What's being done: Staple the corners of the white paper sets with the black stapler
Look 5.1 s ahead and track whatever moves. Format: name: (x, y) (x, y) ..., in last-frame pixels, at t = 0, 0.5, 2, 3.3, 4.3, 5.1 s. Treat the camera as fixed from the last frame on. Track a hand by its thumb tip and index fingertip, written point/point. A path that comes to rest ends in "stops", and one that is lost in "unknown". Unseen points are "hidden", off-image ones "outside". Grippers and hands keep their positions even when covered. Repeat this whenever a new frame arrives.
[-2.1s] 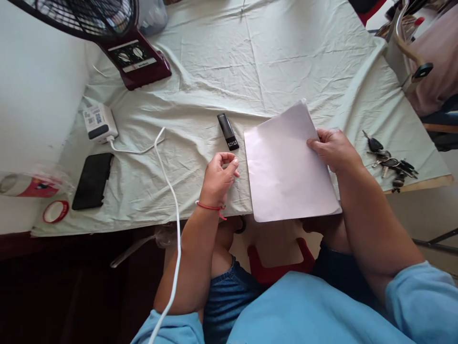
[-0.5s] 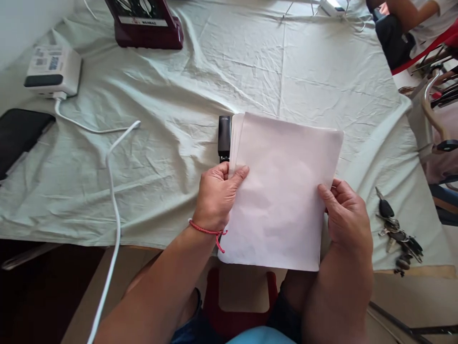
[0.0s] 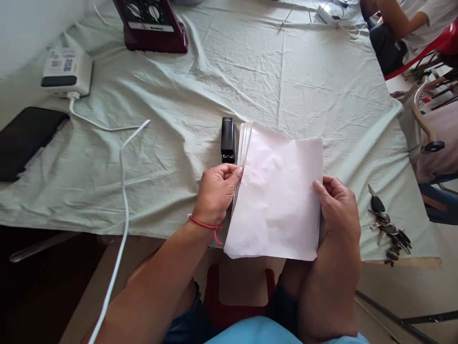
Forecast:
left hand: (253, 166)/(243, 175) (235, 174)/(231, 166) (245, 173)/(237, 175) (248, 175)/(240, 183) (243, 177)/(233, 171) (263, 172)/(256, 176)
right hand: (313, 181)/(312, 180) (312, 183)/(312, 181) (312, 180)/(312, 181) (315, 179)/(316, 184) (313, 179)/(317, 182) (322, 181)/(325, 182)

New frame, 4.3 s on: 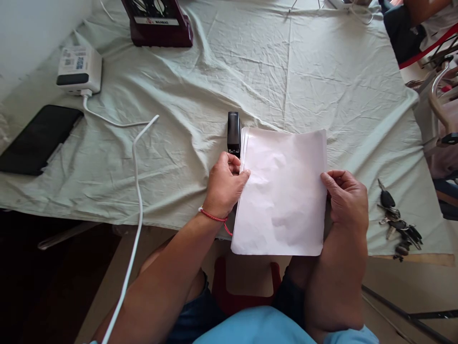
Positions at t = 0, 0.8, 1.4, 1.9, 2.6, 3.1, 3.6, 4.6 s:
stack of white paper sheets: (281, 192) (285, 190) (282, 109) (302, 147) (290, 182) (296, 152) (287, 191) (289, 223)
left hand: (249, 171)/(240, 165) (270, 165)/(263, 170) (235, 136)/(234, 132) (237, 165)/(227, 152) (231, 172)/(238, 164) (234, 159)/(235, 158) (236, 170)/(231, 180) (237, 169)/(237, 166)
right hand: (320, 173)/(324, 177) (330, 174)/(333, 176) (313, 188)/(327, 165) (343, 185)/(353, 183) (319, 190)/(331, 184) (321, 183)/(333, 174) (398, 178)/(349, 171) (288, 158)/(294, 164)

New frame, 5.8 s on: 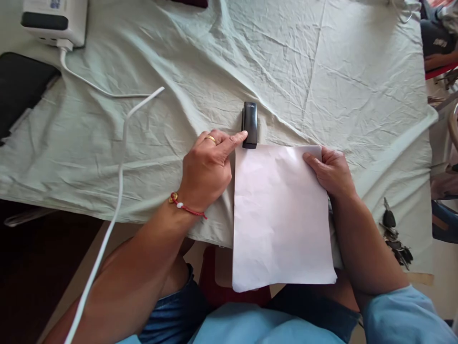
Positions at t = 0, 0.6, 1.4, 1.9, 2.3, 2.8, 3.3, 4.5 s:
stack of white paper sheets: (282, 215) (281, 216) (277, 188) (271, 179) stops
left hand: (222, 152)/(246, 134) (233, 157)/(257, 143) (250, 163)/(240, 178) (237, 153)/(233, 157) (234, 158)/(225, 154) (242, 155)/(246, 162) (246, 159)/(233, 165) (245, 159)/(238, 163)
right hand: (302, 155)/(304, 162) (301, 155)/(303, 161) (322, 143)/(322, 143) (312, 149)/(313, 145) (316, 148)/(316, 145) (316, 147)/(317, 145) (320, 144)/(319, 144) (320, 145)/(320, 141)

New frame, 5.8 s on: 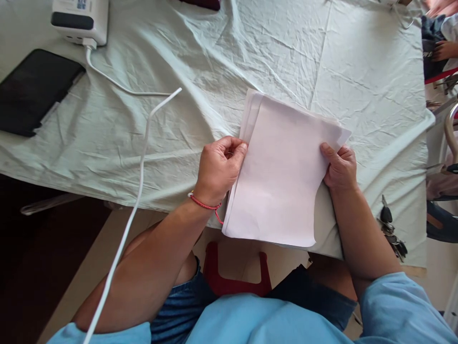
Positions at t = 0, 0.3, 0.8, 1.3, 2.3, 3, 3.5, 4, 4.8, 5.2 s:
stack of white paper sheets: (281, 171) (281, 171) (279, 171) (280, 172) (259, 89) (305, 89) (308, 130) (290, 161) (325, 205) (286, 226)
left hand: (247, 146)/(249, 151) (248, 154)/(247, 153) (246, 153)/(242, 151) (253, 150)/(247, 160) (233, 114)/(231, 117) (235, 125)/(218, 108) (236, 128)/(229, 114) (237, 132)/(237, 122) (250, 159)/(246, 164) (270, 200)/(261, 207)
right hand: (323, 143)/(320, 142) (322, 144)/(319, 141) (322, 144)/(320, 141) (322, 144)/(320, 140) (364, 161)/(323, 150) (339, 150)/(357, 133) (338, 156)/(346, 149) unknown

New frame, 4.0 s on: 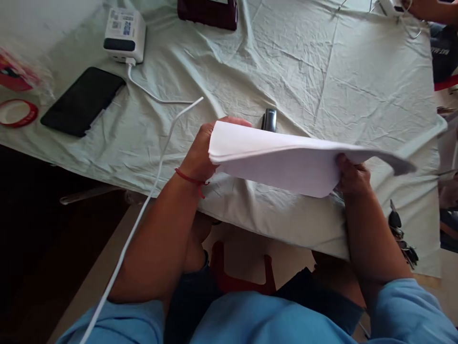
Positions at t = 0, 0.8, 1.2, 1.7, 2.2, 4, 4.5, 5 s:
stack of white paper sheets: (297, 161) (329, 201) (293, 223) (305, 215) (317, 218) (302, 207) (300, 199) (300, 198)
left hand: (251, 134)/(250, 126) (261, 158)/(257, 164) (278, 197)/(269, 203) (258, 167)/(256, 165) (253, 151)/(252, 140) (267, 156)/(269, 140) unknown

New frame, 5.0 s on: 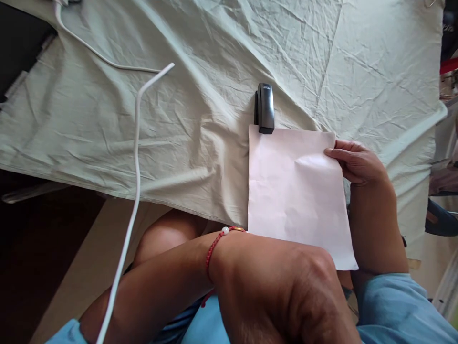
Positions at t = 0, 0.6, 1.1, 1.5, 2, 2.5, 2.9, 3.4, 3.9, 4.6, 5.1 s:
stack of white paper sheets: (298, 191) (298, 192) (299, 192) (288, 184) (300, 211) (295, 176) (292, 162) (291, 161) (293, 161) (297, 157) (296, 158)
right hand: (321, 154)/(323, 152) (321, 154)/(322, 151) (321, 154)/(325, 151) (323, 151)/(319, 146) (334, 160)/(329, 154) (337, 142)/(334, 132) (342, 137)/(336, 129) (325, 143)/(325, 138) (326, 142)/(330, 134) (330, 142)/(333, 135) (332, 140)/(333, 135)

